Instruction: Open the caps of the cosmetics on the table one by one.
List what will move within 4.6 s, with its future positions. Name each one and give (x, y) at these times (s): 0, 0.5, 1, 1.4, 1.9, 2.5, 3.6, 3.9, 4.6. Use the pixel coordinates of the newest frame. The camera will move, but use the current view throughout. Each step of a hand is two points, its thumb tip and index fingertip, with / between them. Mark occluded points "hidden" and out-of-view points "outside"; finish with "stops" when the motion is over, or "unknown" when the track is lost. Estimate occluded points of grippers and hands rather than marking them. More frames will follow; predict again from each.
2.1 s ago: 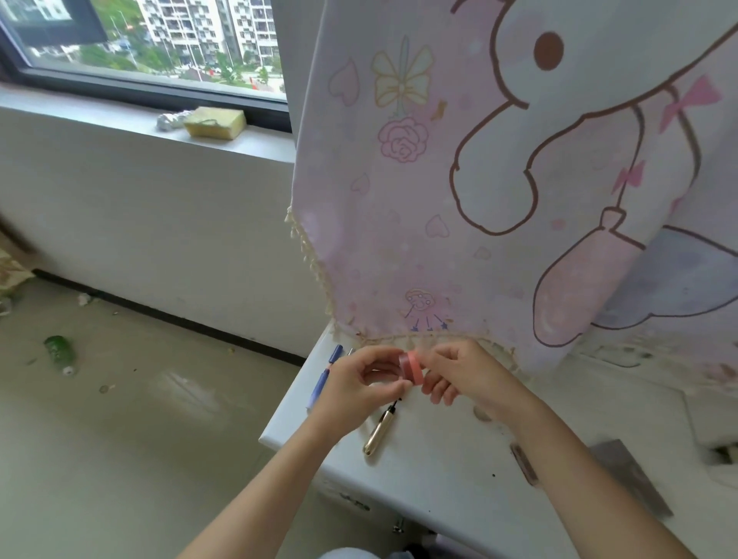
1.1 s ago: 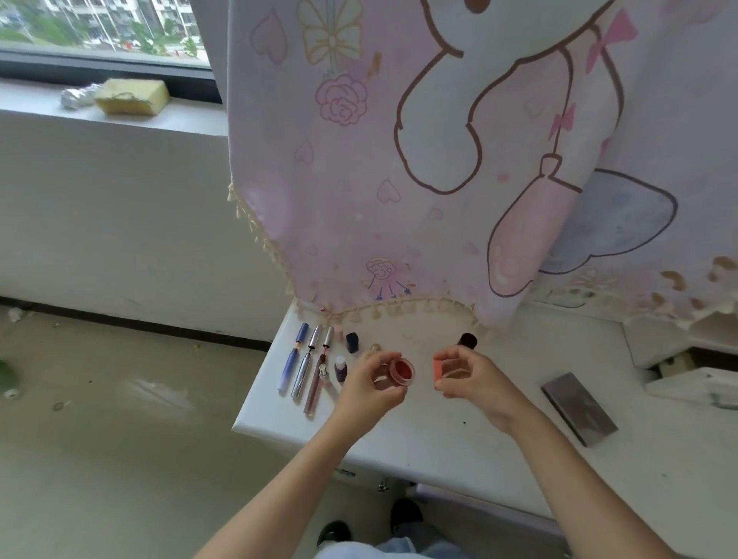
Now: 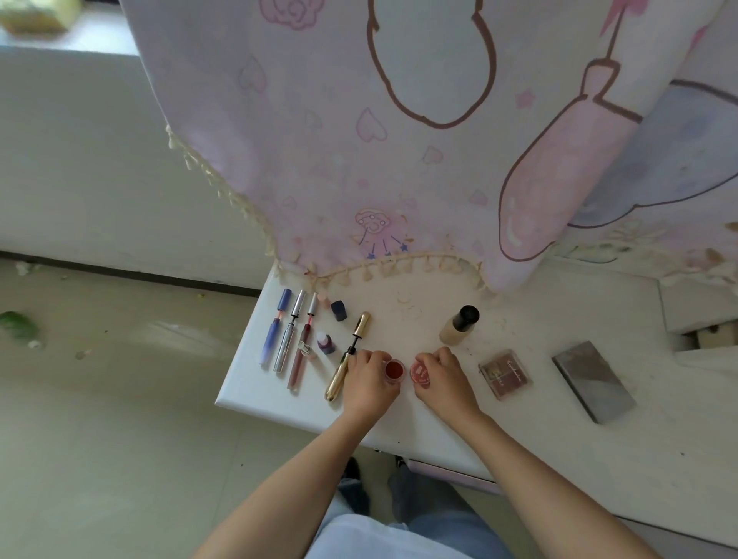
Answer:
beige foundation bottle: (453, 332) (453, 332) (432, 323) (385, 321) (363, 346) (266, 382) (423, 337) (430, 324) (433, 318)
black foundation cap: (466, 317) (466, 317) (454, 307) (410, 306) (380, 333) (646, 215) (507, 358) (481, 337) (459, 326)
left hand: (396, 373)/(387, 353) (392, 363)/(377, 324) (386, 341)/(370, 298) (408, 351)/(397, 327) (381, 382)/(372, 367) (291, 404)/(287, 392) (440, 358)/(435, 340) (441, 321)/(435, 326) (439, 325)/(431, 303)
right hand: (415, 377)/(417, 353) (457, 316)/(473, 290) (435, 301)/(453, 313) (395, 269)/(410, 298) (381, 293)/(398, 324) (642, 177)/(619, 207) (500, 364)/(498, 337) (474, 343)/(471, 321) (456, 332)/(456, 320)

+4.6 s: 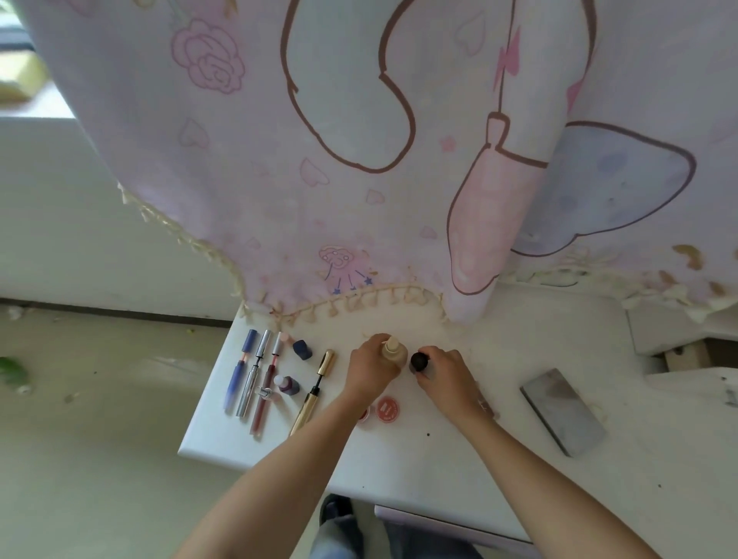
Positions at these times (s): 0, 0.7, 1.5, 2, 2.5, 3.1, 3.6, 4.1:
clear eyeshadow palette: (487, 407) (462, 407) (347, 443) (300, 462) (283, 490) (289, 494) (387, 473) (458, 447)
left hand: (400, 361)/(393, 338) (367, 379)/(361, 356) (352, 453)/(348, 353) (309, 490)/(313, 365) (305, 470)/(305, 373) (307, 478)/(309, 387) (379, 470)/(389, 426) (444, 456)/(439, 420)
right hand: (418, 367)/(419, 354) (456, 417)/(471, 380) (351, 464)/(337, 422) (322, 468)/(329, 434) (292, 518)/(346, 448) (325, 477)/(354, 444) (432, 412)/(422, 416) (469, 390)/(470, 405)

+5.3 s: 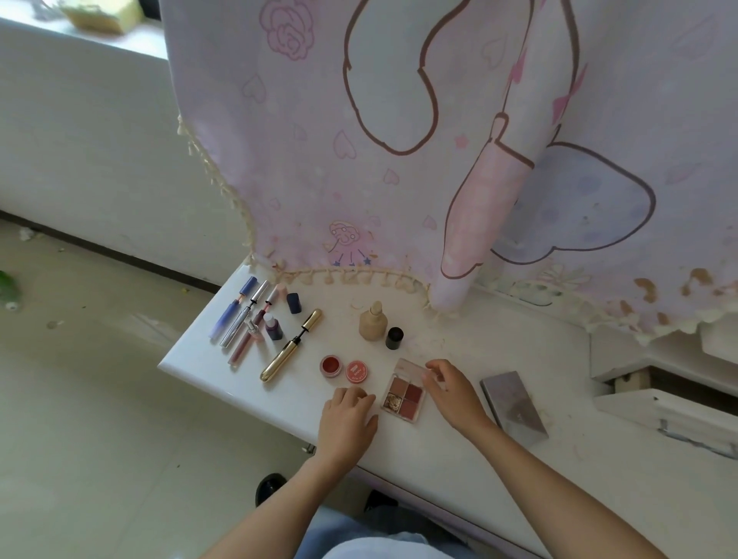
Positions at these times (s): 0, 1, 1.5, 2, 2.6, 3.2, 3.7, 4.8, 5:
gray rectangular powder compact: (514, 408) (512, 401) (560, 356) (553, 357) (525, 360) (500, 386) (485, 416) (565, 463) (567, 452)
left hand: (377, 424)/(374, 400) (370, 407)/(365, 381) (475, 329)/(475, 293) (508, 361)/(526, 274) (481, 360)/(488, 291) (455, 381)/(482, 299) (442, 404)/(475, 338) (519, 472)/(524, 417) (521, 458)/(508, 403)
right hand: (423, 373)/(424, 365) (493, 414)/(518, 389) (537, 365)/(551, 333) (537, 380)/(538, 338) (511, 366)/(531, 321) (509, 390)/(530, 331) (519, 383)/(518, 370) (591, 415)/(574, 419) (577, 410)/(563, 416)

